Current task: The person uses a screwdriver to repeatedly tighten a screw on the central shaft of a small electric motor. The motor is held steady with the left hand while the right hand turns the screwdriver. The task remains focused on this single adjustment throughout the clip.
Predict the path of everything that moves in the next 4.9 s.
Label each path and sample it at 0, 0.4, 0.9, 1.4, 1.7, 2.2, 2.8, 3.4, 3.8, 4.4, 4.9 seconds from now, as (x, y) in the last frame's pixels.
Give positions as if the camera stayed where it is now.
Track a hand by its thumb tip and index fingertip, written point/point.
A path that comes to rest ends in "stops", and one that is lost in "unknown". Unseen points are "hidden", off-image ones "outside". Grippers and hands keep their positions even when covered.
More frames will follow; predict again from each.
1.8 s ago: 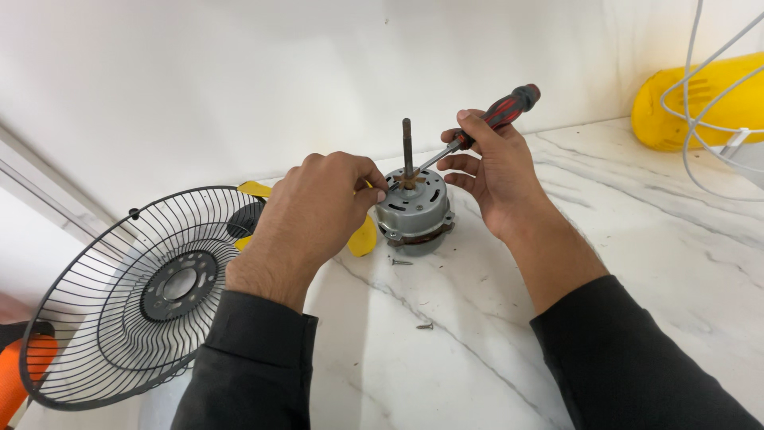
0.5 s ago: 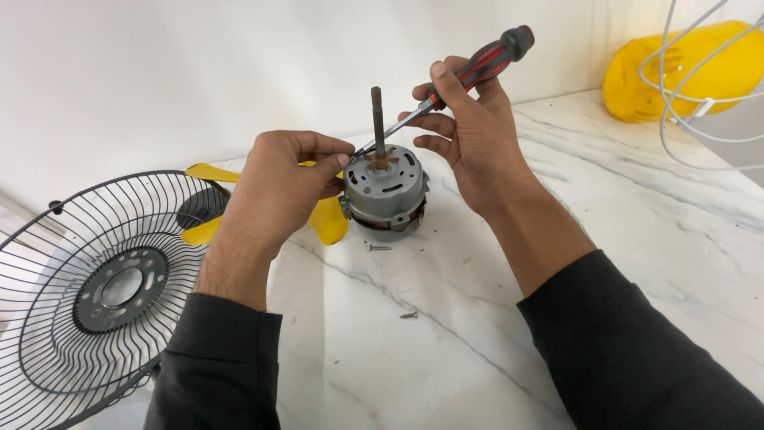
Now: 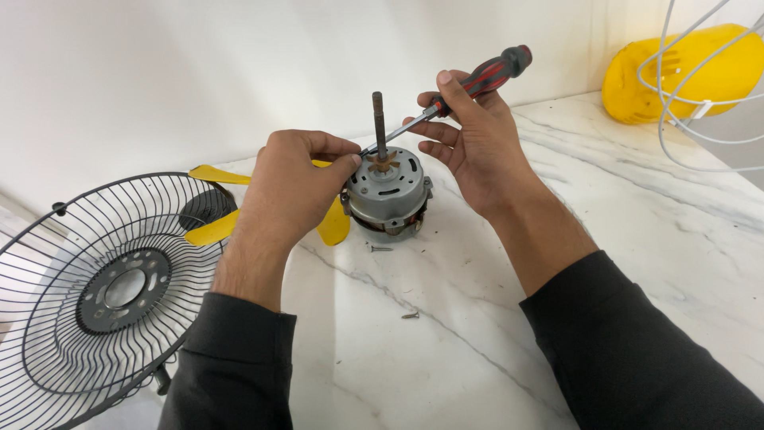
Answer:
red and black screwdriver: (460, 96) (460, 95) (460, 93) (459, 95) (455, 101) (456, 112) (463, 110) stops
left hand: (354, 159)/(355, 153) (355, 157)/(354, 154) (354, 157)/(353, 159) (353, 155)/(351, 157) (351, 145)/(347, 147) (354, 151)/(352, 155) (345, 157)/(343, 164) (351, 154)/(337, 158) (353, 163)/(353, 162) (357, 162)/(354, 159) (355, 157)/(344, 162)
right hand: (446, 74)/(446, 79) (453, 70)/(453, 79) (449, 72)/(451, 76) (447, 74)/(440, 87) (445, 76)/(438, 93) (449, 87)/(446, 104) (450, 90)/(449, 103) (452, 91)/(449, 104) (452, 92)/(452, 107) stops

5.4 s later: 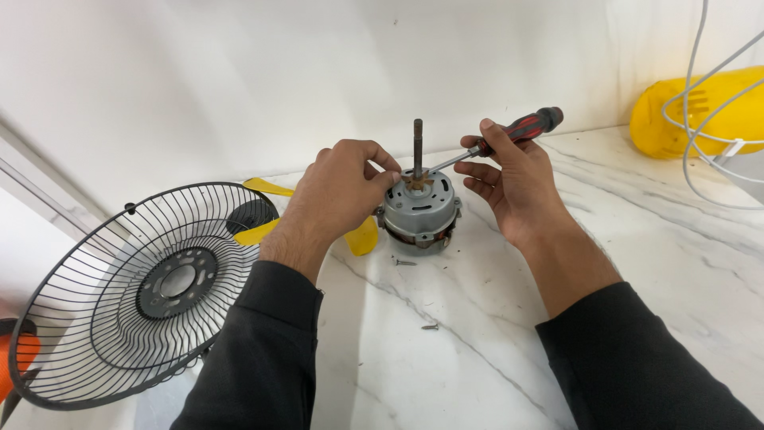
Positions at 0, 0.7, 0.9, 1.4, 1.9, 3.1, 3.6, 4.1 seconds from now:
left hand: (395, 178)/(391, 179) (390, 180)/(390, 179) (388, 180)/(385, 181) (394, 176)/(392, 179) (395, 171)/(396, 173) (391, 181)/(383, 183) (389, 183)/(379, 190) (386, 182)/(384, 186)
right hand: (488, 122)/(483, 136) (488, 119)/(488, 135) (487, 120)/(486, 135) (487, 119)/(486, 133) (488, 117)/(484, 130) (482, 116)/(479, 117) (483, 118)/(480, 121) (480, 119)/(476, 123)

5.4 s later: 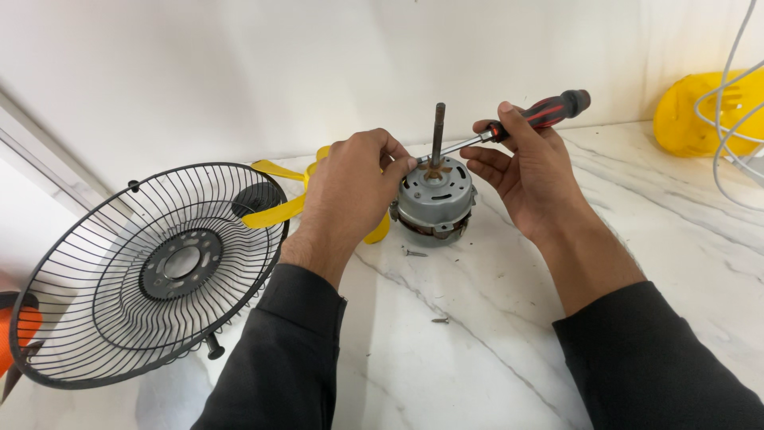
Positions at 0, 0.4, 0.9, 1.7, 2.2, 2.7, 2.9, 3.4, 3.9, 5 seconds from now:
red and black screwdriver: (511, 128) (509, 130) (505, 131) (533, 151) (485, 169) stops
left hand: (410, 161)/(396, 167) (415, 159)/(393, 169) (413, 160)/(410, 145) (399, 160)/(406, 155) (398, 165)/(406, 162) (395, 162)/(397, 157) (400, 162)/(398, 147) (412, 163)/(411, 153) (408, 158)/(402, 161) (408, 156)/(415, 158)
right hand: (508, 103)/(503, 120) (504, 107)/(499, 122) (498, 111)/(493, 121) (529, 119)/(531, 133) (463, 149)/(464, 150) (462, 149)/(466, 138) (463, 149)/(470, 139) (463, 147)/(469, 132) (462, 147)/(466, 133) (459, 151)/(464, 139)

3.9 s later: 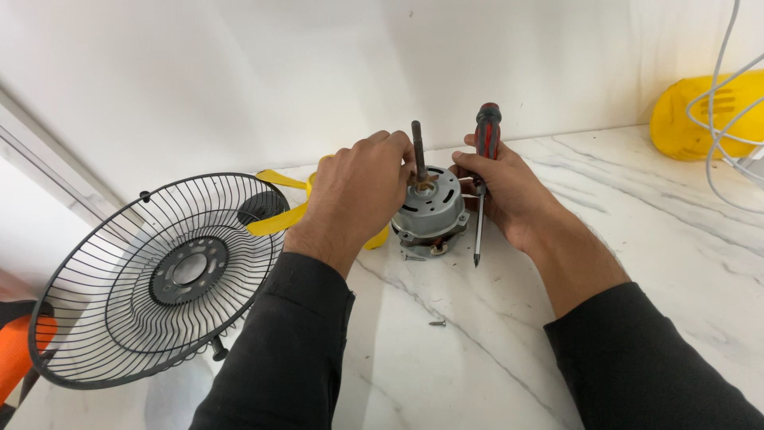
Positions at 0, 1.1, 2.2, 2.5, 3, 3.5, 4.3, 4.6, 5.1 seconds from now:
left hand: (406, 166)/(400, 169) (406, 165)/(412, 166) (405, 165)/(399, 167) (415, 167)/(419, 155) (407, 171)/(417, 168) (409, 169)/(409, 164) (417, 173)/(406, 175) (419, 170)/(411, 169) (419, 167)/(414, 168)
right hand: (459, 155)/(464, 142) (456, 158)/(462, 147) (457, 158)/(464, 146) (454, 156)/(459, 147) (454, 155)/(456, 150) (455, 156)/(458, 147) (440, 155)/(440, 139) (440, 156)/(439, 138) (439, 165)/(450, 136)

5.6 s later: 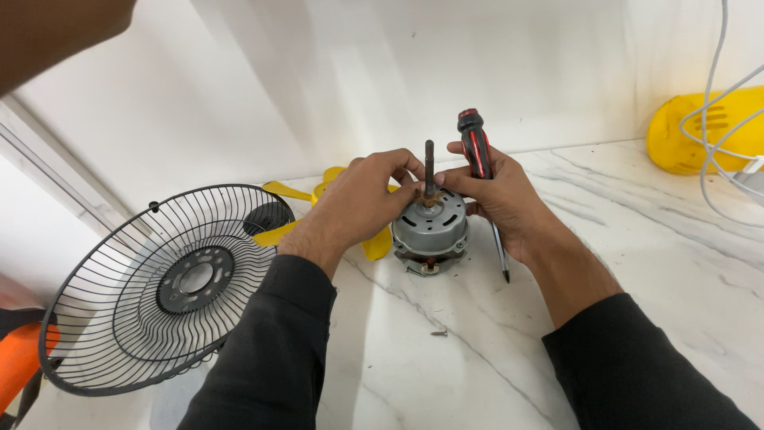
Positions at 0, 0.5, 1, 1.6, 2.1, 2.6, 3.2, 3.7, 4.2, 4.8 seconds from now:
left hand: (421, 188)/(421, 181) (421, 185)/(418, 182) (413, 171)/(409, 178) (423, 174)/(416, 160) (472, 228)/(420, 173) (462, 228)/(421, 176) (460, 228)/(419, 171) (458, 225)/(420, 173) (458, 222)/(417, 172) (454, 227)/(418, 172)
right hand: (438, 180)/(450, 150) (437, 182)/(450, 150) (435, 187)/(443, 149) (442, 187)/(454, 145) (441, 192)/(457, 138) (444, 195)/(452, 139) (445, 190)/(455, 140) (443, 191)/(458, 141) (439, 191)/(449, 150) (442, 185)/(449, 151)

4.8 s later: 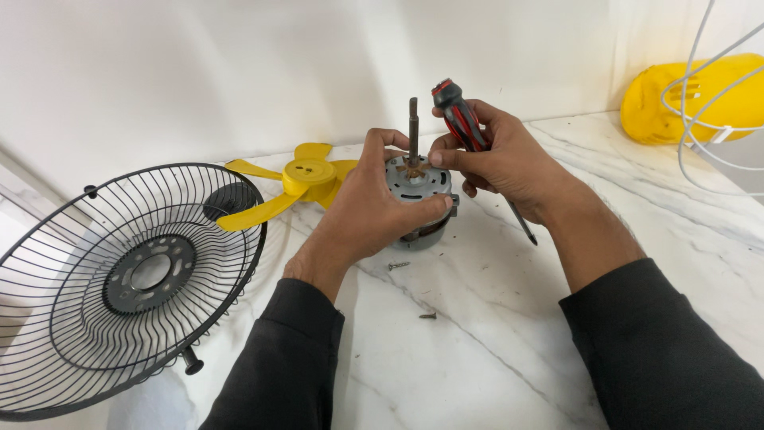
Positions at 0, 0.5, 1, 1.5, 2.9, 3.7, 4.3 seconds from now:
red and black screwdriver: (477, 150) (476, 149) (478, 156) (527, 139) (531, 116) stops
left hand: (446, 203)/(404, 145) (448, 200)/(412, 154) (446, 200)/(426, 160) (449, 208)/(430, 164) stops
right hand: (431, 158)/(436, 122) (427, 157)/(437, 114) (428, 160)/(440, 127) (543, 99)/(518, 110) (528, 81)/(546, 76) (540, 84)/(547, 77) (523, 90)/(551, 63)

